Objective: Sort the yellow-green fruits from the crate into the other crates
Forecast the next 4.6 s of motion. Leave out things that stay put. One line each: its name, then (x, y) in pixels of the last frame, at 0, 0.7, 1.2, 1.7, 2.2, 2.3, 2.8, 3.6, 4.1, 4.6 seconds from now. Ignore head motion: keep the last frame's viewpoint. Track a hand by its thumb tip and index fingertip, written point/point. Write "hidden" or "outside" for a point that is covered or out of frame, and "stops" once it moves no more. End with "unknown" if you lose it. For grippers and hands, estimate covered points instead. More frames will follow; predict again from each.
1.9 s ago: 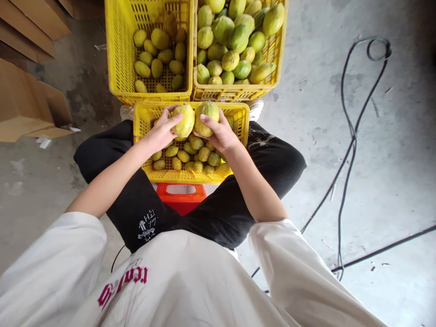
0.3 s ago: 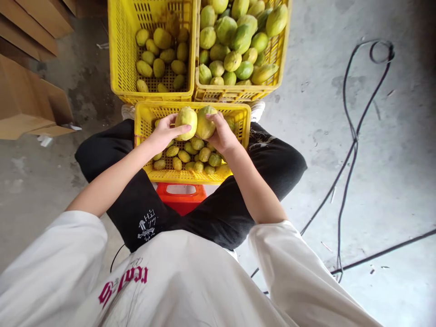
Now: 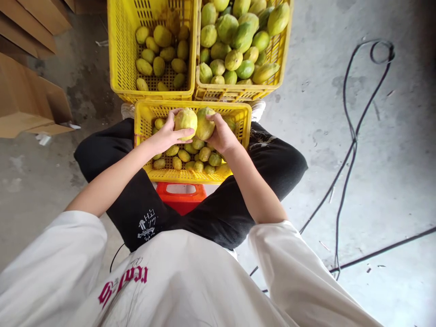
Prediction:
yellow oval fruit: (186, 124) (184, 119) (180, 121) (177, 118) (180, 122) (181, 123) (181, 119) (175, 114) (177, 114) (181, 117)
left hand: (192, 131)/(188, 109) (181, 123)/(178, 108) (182, 121)/(175, 106) (180, 122)/(173, 105) (185, 128)/(176, 109) (185, 129)/(178, 111) (176, 117)/(182, 108) (165, 105)/(176, 100) (172, 109)/(174, 101) (187, 126)/(180, 105)
right hand: (201, 109)/(203, 114) (206, 105)/(206, 108) (200, 116)/(207, 110) (202, 110)/(205, 109) (199, 106)/(200, 109) (200, 105)/(202, 110) (209, 92)/(204, 109) (219, 92)/(206, 113) (220, 90)/(206, 109) (203, 103)/(205, 107)

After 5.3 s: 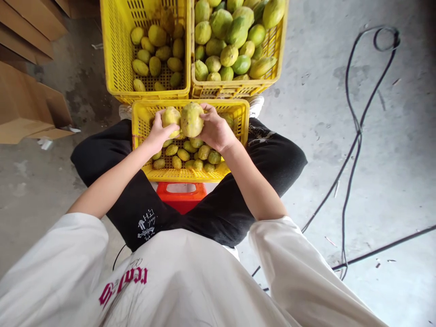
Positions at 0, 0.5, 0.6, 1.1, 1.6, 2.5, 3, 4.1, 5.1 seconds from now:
yellow oval fruit: (171, 122) (178, 122) (178, 120) (177, 114) (184, 120) (175, 113) (174, 112) (181, 118) (184, 124)
large yellow-green fruit: (192, 120) (199, 128) (200, 123) (201, 115) (208, 114) (200, 114) (197, 118) (206, 113) (207, 116)
left hand: (183, 119)/(170, 105) (188, 126)/(177, 109) (185, 128)/(177, 107) (181, 117)/(168, 95) (183, 118)/(186, 101) (178, 99)/(178, 107) (159, 90)/(179, 112) (189, 120)/(181, 105) (191, 114)/(186, 111)
right hand: (195, 106)/(202, 107) (202, 88)/(195, 108) (204, 89)/(198, 106) (202, 96)/(199, 104) (201, 101)/(205, 103) (198, 113)/(192, 96) (193, 115)/(195, 106) (195, 110)/(194, 95) (196, 109)/(195, 98)

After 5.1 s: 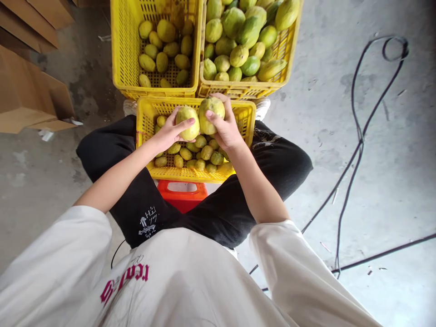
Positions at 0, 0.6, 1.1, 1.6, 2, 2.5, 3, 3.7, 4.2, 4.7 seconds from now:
yellow oval fruit: (187, 123) (173, 159) (158, 70) (139, 42) stops
large yellow-green fruit: (211, 115) (193, 160) (225, 50) outside outside outside outside outside outside hidden
left hand: (198, 112)/(191, 109) (183, 158)/(178, 153) (166, 104)/(163, 68) (176, 142)/(176, 137) (174, 141)/(173, 135) (167, 142)/(166, 136) (157, 128)/(155, 121) (156, 91)/(154, 94) (173, 101)/(163, 95) (181, 111)/(175, 99)
right hand: (204, 108)/(202, 96) (193, 169)/(184, 160) (225, 97)/(232, 57) (202, 147)/(199, 145) (200, 146)/(198, 141) (201, 148)/(199, 145) (201, 151)/(198, 148) (199, 149)/(199, 148) (199, 154)/(198, 151) (182, 158)/(182, 151)

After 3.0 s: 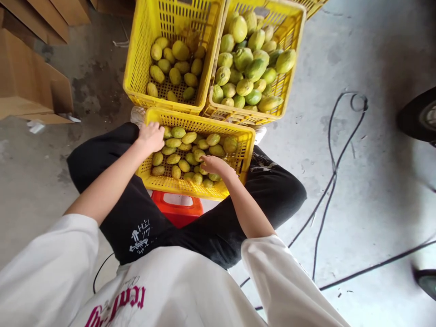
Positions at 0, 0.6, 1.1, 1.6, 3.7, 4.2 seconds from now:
left hand: (163, 138)/(160, 129) (166, 101)/(162, 103) (181, 113)/(171, 105) (187, 124)/(182, 111) (198, 151)/(198, 134) (197, 151)/(197, 138)
right hand: (202, 165)/(199, 161) (201, 163)/(199, 161) (199, 167)/(197, 164) (181, 168)/(180, 161) (208, 176)/(216, 174) (214, 153)/(212, 165)

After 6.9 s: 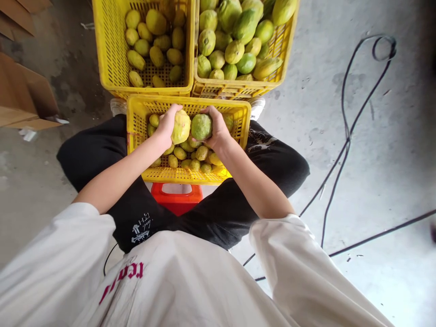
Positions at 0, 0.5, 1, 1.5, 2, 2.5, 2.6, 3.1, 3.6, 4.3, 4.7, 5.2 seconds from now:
yellow fruit with green patches: (180, 121) (181, 117) (181, 113) (181, 100) (180, 105) (179, 113) (180, 114) (180, 113) (178, 104) (180, 102) (180, 105) (181, 109)
round green fruit: (201, 127) (197, 134) (203, 120) (207, 107) (207, 111) (205, 115) (206, 116) (202, 118) (203, 111) (208, 106) (206, 110) (207, 113)
right hand: (195, 94)/(193, 115) (191, 108)/(197, 120) (197, 94)/(200, 107) (204, 93)/(206, 97) (214, 81)/(203, 102) (200, 105)/(203, 102) (199, 107)/(204, 100) (193, 109)/(197, 105) (199, 106)/(201, 100) (213, 100)/(208, 95) (199, 109)/(199, 95) (193, 117)/(201, 97)

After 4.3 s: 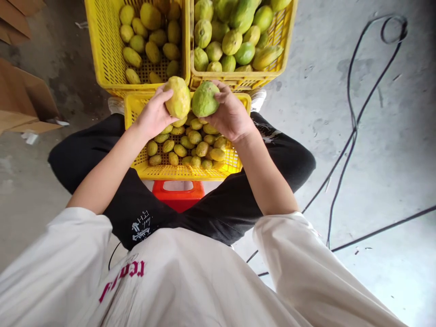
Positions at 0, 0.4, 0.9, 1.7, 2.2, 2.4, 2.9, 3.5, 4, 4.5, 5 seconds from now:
yellow fruit with green patches: (177, 97) (176, 100) (178, 104) (176, 109) (176, 103) (176, 105) (171, 112) (170, 111) (175, 108) (177, 109) (176, 99)
round green fruit: (205, 99) (203, 103) (204, 106) (201, 113) (200, 109) (199, 114) (197, 113) (195, 113) (200, 104) (201, 105) (202, 100)
left hand: (171, 91)/(176, 86) (184, 98)/(184, 94) (186, 101)/(177, 92) (192, 111)/(179, 94) (180, 92)/(175, 83) (184, 98)/(177, 89) (180, 95)/(173, 97) (185, 114)/(175, 96) (184, 97)/(174, 95) (183, 92)/(178, 92) (195, 79)/(182, 84)
right hand: (210, 92)/(205, 88) (195, 102)/(196, 88) (189, 110)/(197, 90) (181, 122)/(188, 101) (193, 107)/(194, 96) (187, 114)/(192, 103) (200, 108)/(196, 102) (186, 108)/(193, 102) (183, 102)/(194, 92) (187, 96)/(195, 92) (193, 91)/(195, 90)

